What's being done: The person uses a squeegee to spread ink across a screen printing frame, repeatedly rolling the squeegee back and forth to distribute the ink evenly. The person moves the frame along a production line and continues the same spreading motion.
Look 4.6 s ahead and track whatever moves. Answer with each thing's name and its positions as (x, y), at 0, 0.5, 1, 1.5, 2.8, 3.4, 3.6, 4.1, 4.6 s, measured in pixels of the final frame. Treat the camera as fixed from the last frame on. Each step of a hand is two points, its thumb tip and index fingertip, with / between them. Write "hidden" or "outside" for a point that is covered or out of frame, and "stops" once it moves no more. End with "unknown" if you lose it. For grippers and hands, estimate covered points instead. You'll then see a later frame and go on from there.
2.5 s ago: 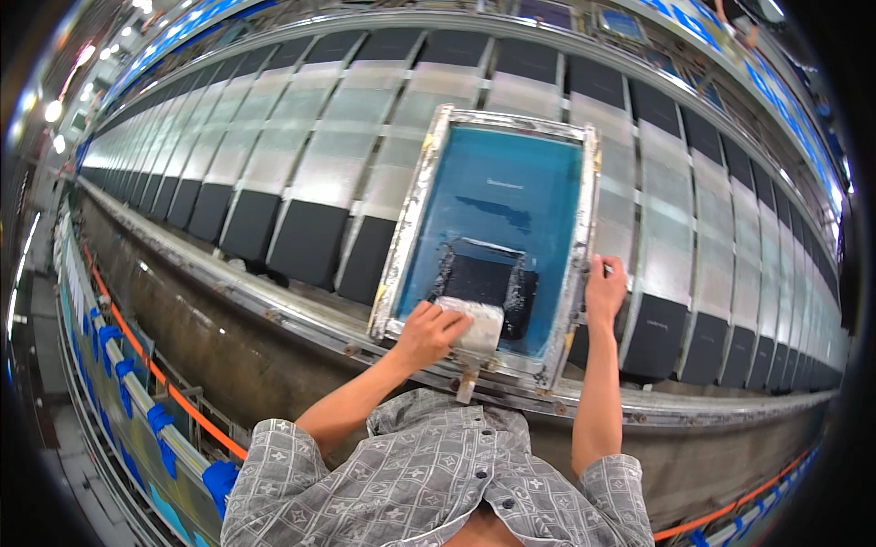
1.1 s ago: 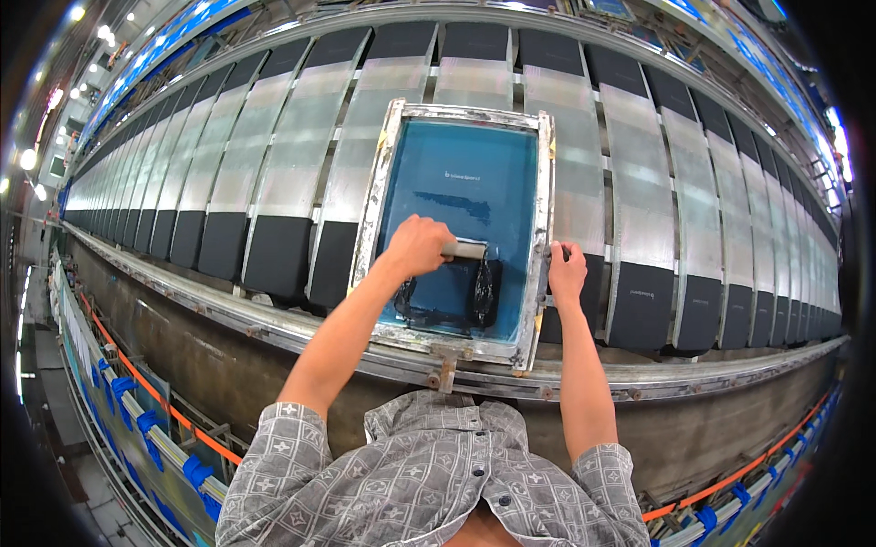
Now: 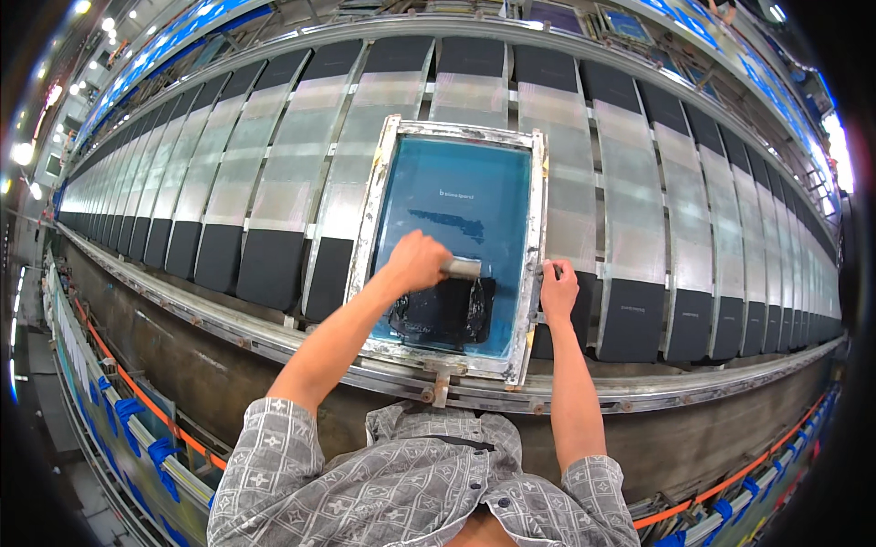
metal screen printing frame with blue mesh: (453, 243) (451, 238) (377, 224) (373, 227) (291, 216) (297, 220) (300, 220) (279, 214) (252, 211)
small hand squeegee: (453, 267) (449, 260) (358, 312) (368, 231) (271, 290) (278, 289) (286, 249) (255, 290) (229, 250)
left hand: (441, 275)/(441, 265) (436, 272)/(443, 262) (344, 320)/(356, 309) (359, 244)/(356, 233) (264, 293)/(269, 285) (270, 288)/(274, 282) (277, 257)/(278, 248) (244, 296)/(251, 284) (225, 256)/(225, 248)
right hand: (547, 261)/(551, 265) (547, 254)/(552, 257) (475, 238)/(481, 243) (460, 242)/(467, 247) (363, 224)/(372, 227) (368, 231)/(377, 235) (370, 228)/(379, 232) (341, 214)/(349, 217) (301, 218)/(310, 222)

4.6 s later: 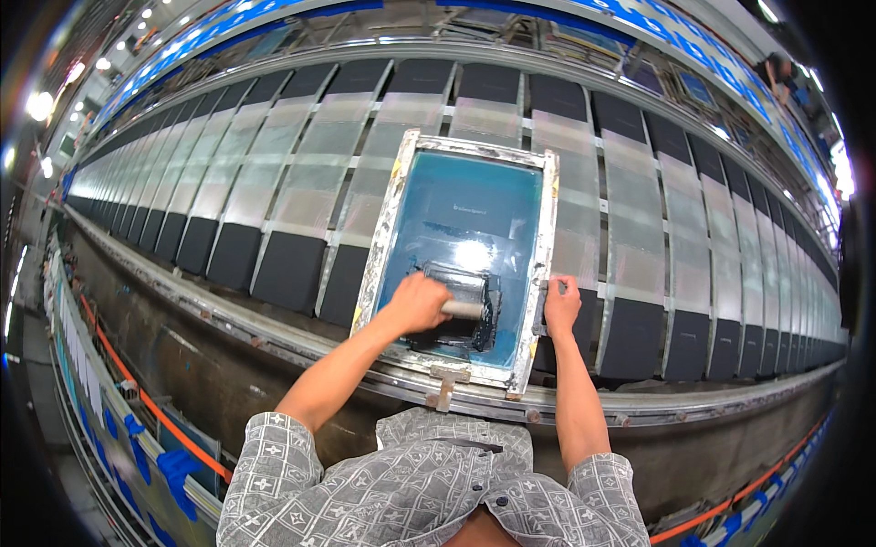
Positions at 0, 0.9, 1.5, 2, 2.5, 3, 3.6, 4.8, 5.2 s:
metal screen printing frame with blue mesh: (463, 257) (458, 261) (384, 244) (385, 247) (382, 246) (379, 248) (310, 230) (309, 235) (254, 221)
small hand squeegee: (454, 309) (454, 306) (319, 266) (364, 297) (372, 299) (367, 281) (283, 305) (281, 292) (231, 285)
left hand: (446, 315)/(446, 305) (438, 316)/(453, 301) (326, 278)/(314, 275) (356, 300)/(360, 291) (353, 303)/(363, 295) (353, 288)/(369, 274) (271, 310)/(282, 295) (270, 302)/(280, 285) (223, 294)/(230, 280)
right hand: (553, 278)/(557, 282) (553, 278)/(557, 279) (470, 257)/(476, 261) (470, 262)/(475, 266) (469, 266)/(475, 270) (467, 262)/(473, 266) (379, 244)/(386, 247) (377, 236)/(385, 240) (307, 231)/(314, 233)

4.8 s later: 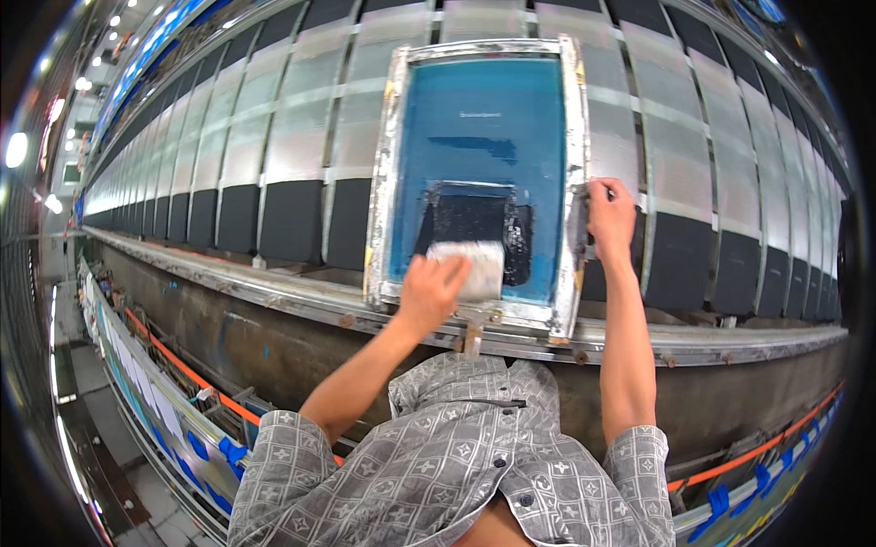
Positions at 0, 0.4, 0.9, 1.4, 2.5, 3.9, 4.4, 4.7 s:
metal screen printing frame with blue mesh: (480, 182) (381, 172) (383, 173) (383, 175) (311, 174) (261, 169) (256, 173) (258, 176)
small hand squeegee: (465, 268) (367, 269) (376, 192) (371, 265) (299, 239) (254, 246) (232, 220) (249, 187)
left hand: (447, 283)/(467, 260) (354, 285)/(365, 263) (360, 204)/(371, 189) (354, 267)/(366, 253) (288, 247)/(294, 233) (245, 259)/(249, 243) (228, 225)/(229, 217) (244, 193)/(246, 186)
right hand: (591, 182)/(592, 186) (488, 178)/(493, 179) (486, 179)/(493, 182) (486, 178)/(494, 182) (389, 173)/(398, 175) (316, 169)/(325, 171) (299, 175)/(310, 174) (307, 173)/(317, 175)

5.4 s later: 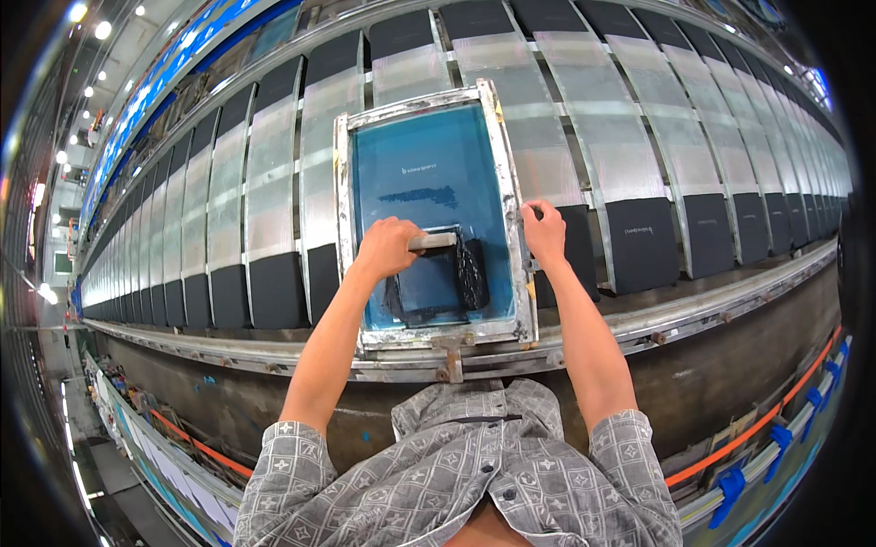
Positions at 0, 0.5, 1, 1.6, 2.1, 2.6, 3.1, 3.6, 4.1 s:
metal screen printing frame with blue mesh: (431, 219) (350, 220) (347, 222) (339, 226) stops
small hand squeegee: (428, 242) (347, 318) (333, 305) (301, 316) (288, 324) (289, 325) (324, 317) (368, 289) (324, 288)
left hand: (414, 257)/(425, 242) (337, 332)/(345, 314) (327, 318)/(324, 307) (300, 318)/(301, 313) (289, 329)/(288, 321) (289, 337)/(288, 321) (302, 327)/(314, 313) (357, 284)/(370, 288) (317, 296)/(318, 286)
right hand: (525, 206)/(529, 205) (436, 216)/(439, 214) (411, 220)/(418, 219) (666, 344)/(677, 330) (659, 362)/(662, 348) (664, 355)/(668, 336) (603, 341)/(607, 323) (498, 328)/(501, 323) (495, 327)/(499, 326)

